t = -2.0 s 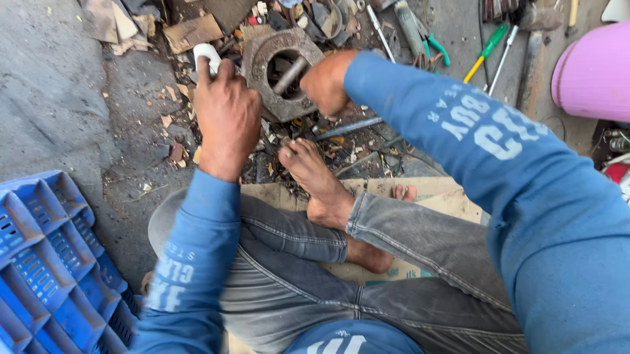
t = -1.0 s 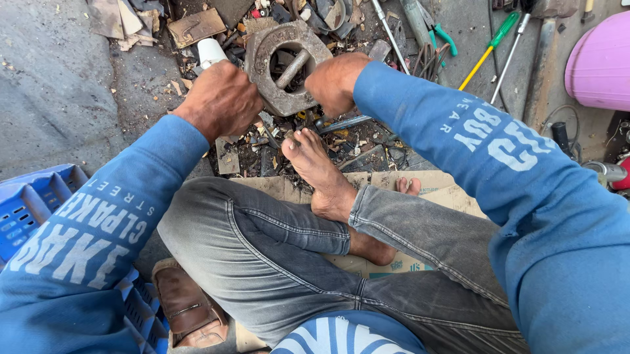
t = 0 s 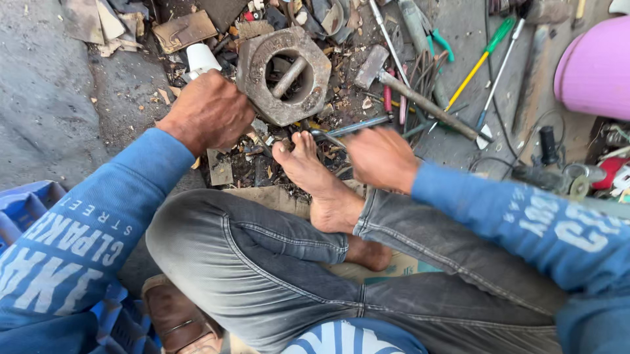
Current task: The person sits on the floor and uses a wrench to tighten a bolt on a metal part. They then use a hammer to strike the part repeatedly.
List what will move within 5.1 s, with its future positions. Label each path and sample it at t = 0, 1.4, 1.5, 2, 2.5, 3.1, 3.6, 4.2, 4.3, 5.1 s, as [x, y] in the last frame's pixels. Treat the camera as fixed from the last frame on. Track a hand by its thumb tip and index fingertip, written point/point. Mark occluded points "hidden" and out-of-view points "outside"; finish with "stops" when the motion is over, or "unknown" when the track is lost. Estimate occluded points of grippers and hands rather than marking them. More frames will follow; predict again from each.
silver offset ring wrench: [333, 140] [333, 139] [337, 131] [327, 145] [314, 144] [322, 151] [325, 153] [323, 153] [323, 154] [338, 146]
dark steel spanner: [258, 139] [250, 146] [250, 147] [250, 143] [244, 148] [244, 142] [244, 146] [245, 150] [246, 154] [250, 157]
left hand: [235, 122]/[214, 119] [227, 123]/[199, 124] [224, 129]/[201, 123] [225, 128]/[200, 126] [226, 132]/[196, 124] [221, 123]/[202, 120] [224, 120]/[208, 119] [220, 128]/[199, 122] [217, 131]/[198, 128] [239, 149]/[197, 136]
right hand: [361, 159]/[361, 152] [344, 161]/[350, 155] [351, 158]/[357, 155] [354, 164]/[362, 166] [338, 160]/[353, 155] [338, 170]/[346, 163] [338, 173]/[342, 163] [339, 181]/[347, 172] [340, 180]/[348, 173] [356, 176]/[362, 172]

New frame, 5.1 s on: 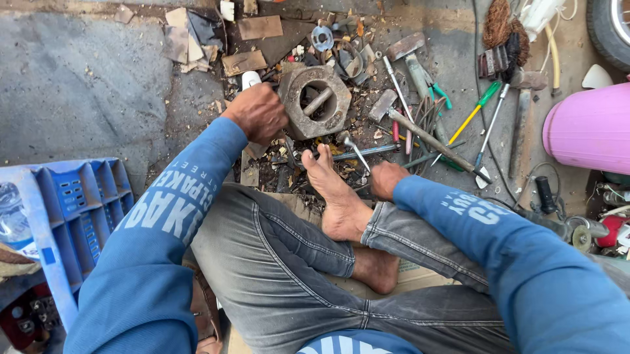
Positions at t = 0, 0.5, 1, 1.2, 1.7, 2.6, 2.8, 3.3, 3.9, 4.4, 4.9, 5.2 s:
silver offset ring wrench: [359, 156] [355, 154] [342, 143] [343, 144] [345, 146] [353, 165] [349, 171] [349, 169] [355, 163] [351, 155] [354, 166] [350, 167]
left hand: [280, 140]/[250, 123] [277, 137]/[253, 124] [273, 130]/[253, 120] [271, 129]/[253, 121] [277, 128]/[254, 120] [273, 119]/[263, 112] [268, 127]/[267, 116] [269, 123]/[260, 120] [271, 124]/[258, 117] [274, 124]/[259, 117] [277, 123]/[257, 116] [279, 124]/[271, 111]
right hand: [374, 184]/[378, 182] [371, 165]/[379, 162] [361, 135]/[359, 125] [360, 139]/[368, 132] [363, 143]/[369, 138] [366, 179]/[369, 174] [362, 190]/[366, 187] [360, 186]/[366, 183] [371, 183]/[374, 183] [365, 164]/[378, 168] [368, 184]/[374, 183] [355, 187]/[359, 170]

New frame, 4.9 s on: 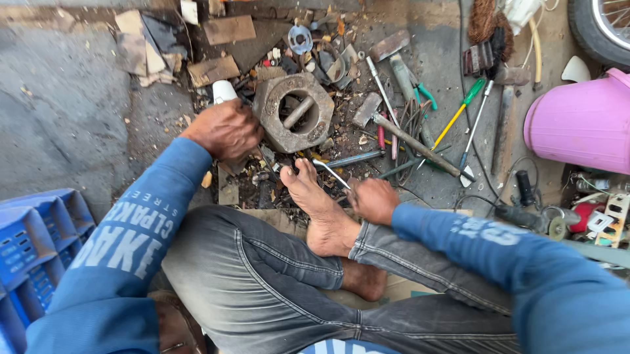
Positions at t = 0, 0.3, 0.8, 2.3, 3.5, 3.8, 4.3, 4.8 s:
silver offset ring wrench: [336, 176] [332, 175] [334, 174] [324, 160] [326, 174] [329, 177] [331, 174] [335, 168]
left hand: [250, 137]/[227, 131] [253, 138]/[242, 125] [247, 142]/[234, 131] [249, 146]/[229, 133] [249, 145]/[237, 127] [249, 149]/[232, 128] [252, 142]/[239, 128] [245, 145]/[237, 130]
right hand: [351, 195]/[357, 193] [337, 196]/[341, 178] [345, 189]/[348, 182] [339, 159]/[349, 153] [330, 203]/[333, 174] [338, 195]/[338, 178] [347, 191]/[345, 177] [352, 188]/[352, 177]

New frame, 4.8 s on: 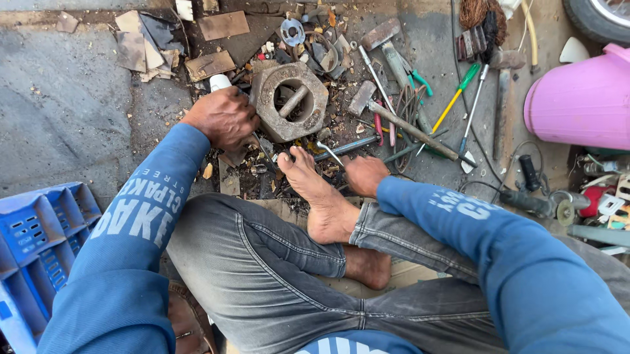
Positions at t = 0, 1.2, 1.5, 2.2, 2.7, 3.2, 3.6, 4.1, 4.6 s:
silver offset ring wrench: [334, 155] [332, 158] [328, 163] [340, 164] [329, 149] [317, 142] [316, 140] [320, 145] [324, 152]
right hand: [351, 174]/[351, 164] [348, 171]/[355, 169] [335, 181]/[336, 168] [352, 178]/[353, 169] [347, 156]/[354, 152] [337, 133]/[346, 128] [331, 138]/[344, 134] [333, 145]/[341, 141] [341, 164]/[349, 162]

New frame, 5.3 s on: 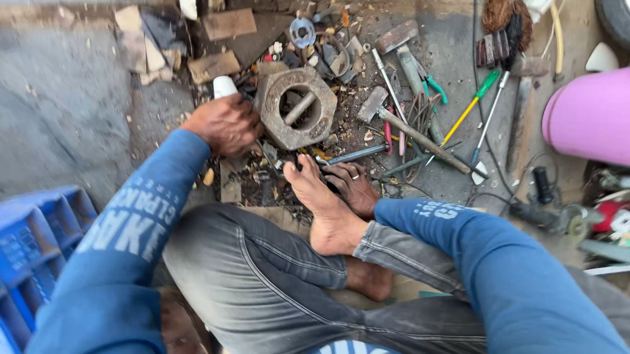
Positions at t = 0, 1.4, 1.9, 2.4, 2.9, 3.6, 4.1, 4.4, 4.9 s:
silver offset ring wrench: [323, 163] [336, 156] [328, 152] [327, 153] [340, 173] [321, 164] [329, 166] stops
left hand: [246, 134]/[239, 118] [247, 137]/[239, 123] [249, 137]/[235, 121] [245, 137]/[239, 122] [247, 133]/[240, 120] [249, 132]/[239, 119] [259, 151]/[249, 115] [245, 88]/[248, 82] [217, 64]/[198, 63]
right hand: [330, 199]/[326, 174] [353, 156]/[361, 155] [340, 146]/[350, 142] [342, 148]/[349, 144] [346, 189]/[350, 164] [334, 200]/[323, 181] [343, 186]/[348, 180] [345, 184]/[346, 178] [343, 190]/[352, 188]

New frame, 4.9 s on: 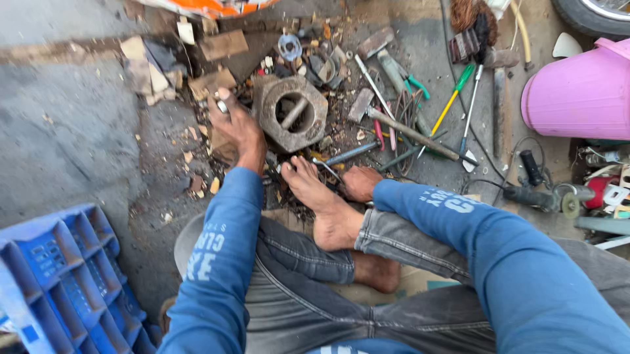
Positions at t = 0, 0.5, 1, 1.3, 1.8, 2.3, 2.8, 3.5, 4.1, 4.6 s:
silver offset ring wrench: [330, 170] [328, 171] [329, 169] [329, 170] [327, 168] [327, 165] [326, 166] [324, 162] [340, 159] hidden
dark steel spanner: [268, 157] hidden hidden hidden hidden hidden hidden [271, 156] [282, 161] [269, 145]
left hand: [219, 79]/[199, 81] [219, 80]/[222, 80] [219, 82]/[201, 85] [218, 76]/[212, 78] [216, 75]/[202, 77] [210, 75]/[193, 75] [210, 73]/[191, 74] [220, 80]/[211, 73] [246, 95]/[253, 107] [238, 108]/[235, 111]
right hand: [342, 189]/[351, 187] [345, 189]/[352, 190] [347, 190]/[350, 187] [346, 189]/[352, 187] [343, 183]/[350, 182] [341, 179]/[343, 177] [343, 181]/[345, 179] [346, 184]/[348, 182] [357, 181]/[353, 170] [353, 176]/[351, 165]

